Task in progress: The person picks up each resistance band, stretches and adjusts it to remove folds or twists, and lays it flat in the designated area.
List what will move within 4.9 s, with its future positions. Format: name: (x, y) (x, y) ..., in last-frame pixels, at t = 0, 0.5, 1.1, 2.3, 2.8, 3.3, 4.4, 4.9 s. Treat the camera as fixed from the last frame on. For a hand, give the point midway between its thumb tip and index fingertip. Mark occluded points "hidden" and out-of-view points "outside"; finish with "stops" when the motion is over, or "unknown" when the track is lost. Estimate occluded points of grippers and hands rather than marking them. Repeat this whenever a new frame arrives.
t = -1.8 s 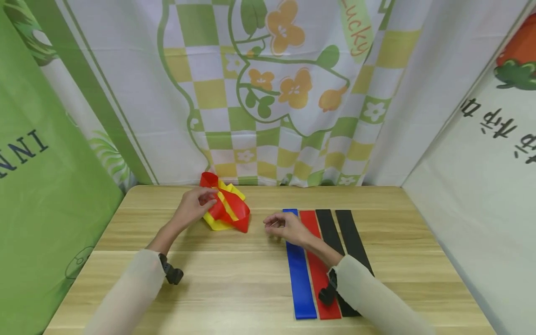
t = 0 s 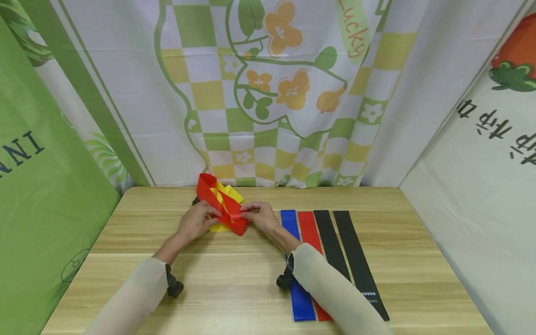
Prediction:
red resistance band: (226, 207) (226, 203) (229, 201) (245, 193) (250, 188) (253, 185) (250, 198) (251, 203)
left hand: (225, 218) (220, 207) (220, 201) (230, 178) (237, 169) (237, 164) stops
right hand: (245, 212) (248, 208) (253, 201) (273, 205) (278, 203) (281, 200) (272, 217) (272, 225)

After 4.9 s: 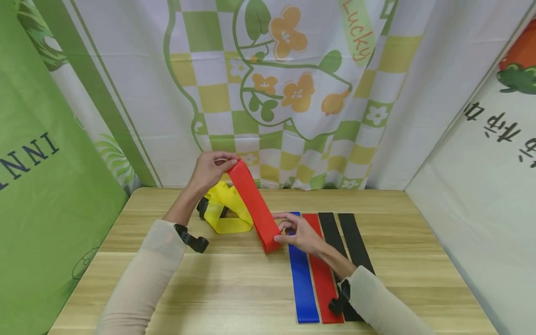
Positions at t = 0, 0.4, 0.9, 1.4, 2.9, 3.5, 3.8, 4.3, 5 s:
red resistance band: (255, 204) (253, 198) (253, 198) (255, 199) (266, 228) (272, 241) (275, 249) (279, 259) (279, 265)
left hand: (242, 161) (238, 157) (234, 157) (237, 156) (256, 178) (270, 190) (274, 199) (279, 208) (278, 212)
right hand: (276, 226) (280, 224) (280, 230) (284, 231) (282, 264) (285, 279) (286, 288) (290, 298) (287, 304)

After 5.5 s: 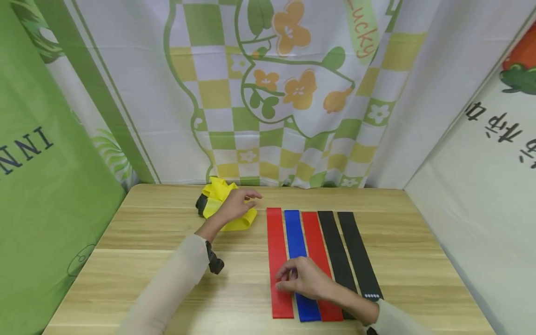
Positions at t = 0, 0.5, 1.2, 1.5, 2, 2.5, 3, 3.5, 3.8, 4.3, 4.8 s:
left hand: (263, 199) (230, 193) (216, 198) (217, 200) (219, 202) (218, 202) (214, 198) (210, 196) (210, 198) (205, 197) (197, 192)
right hand: (279, 281) (268, 244) (259, 212) (254, 207) (247, 208) (246, 208) (251, 203) (257, 200) (259, 199) (266, 194) (272, 189)

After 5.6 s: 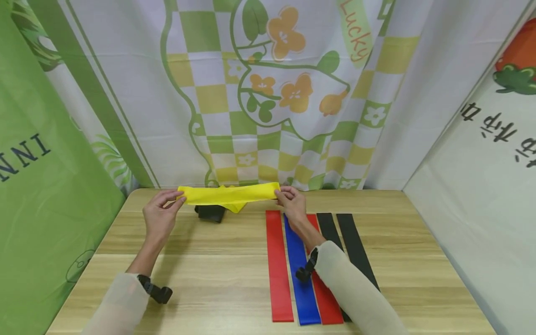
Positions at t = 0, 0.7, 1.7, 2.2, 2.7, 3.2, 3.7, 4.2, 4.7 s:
yellow resistance band: (229, 195) (235, 201) (240, 223) (243, 233) (246, 242) (248, 252) (251, 258) stops
left hand: (189, 194) (197, 206) (209, 245) (223, 267) (232, 281) (239, 294) (245, 302) stops
right hand: (280, 190) (285, 188) (280, 192) (274, 191) (267, 196) (262, 204) (260, 208) stops

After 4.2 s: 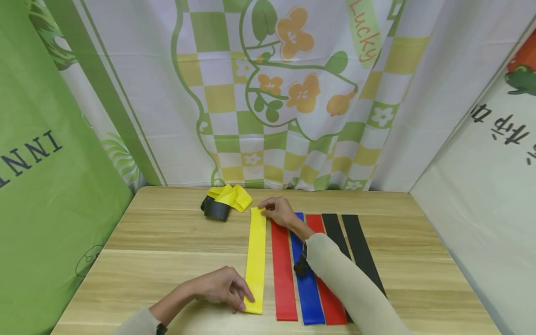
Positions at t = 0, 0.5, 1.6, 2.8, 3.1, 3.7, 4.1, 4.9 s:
left hand: (252, 305) (251, 303) (222, 200) (229, 199) (227, 196) (225, 188) (221, 183) (217, 184)
right hand: (264, 210) (263, 210) (256, 198) (249, 197) (250, 193) (254, 183) (254, 178) (251, 176)

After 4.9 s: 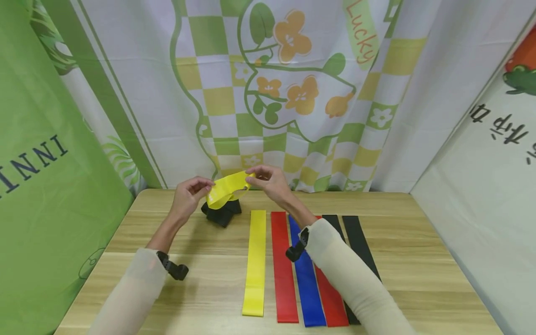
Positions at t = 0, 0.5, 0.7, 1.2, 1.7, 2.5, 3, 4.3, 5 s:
yellow resistance band: (228, 188) (234, 191) (236, 190) (232, 188) (235, 185) (237, 182) (238, 180) (246, 198) (243, 209)
left hand: (217, 186) (226, 192) (228, 187) (233, 177) (235, 178) (239, 174) (238, 172) (248, 206) (245, 227)
right hand: (250, 177) (253, 178) (253, 179) (247, 177) (248, 171) (254, 165) (258, 157) (261, 157) (261, 165)

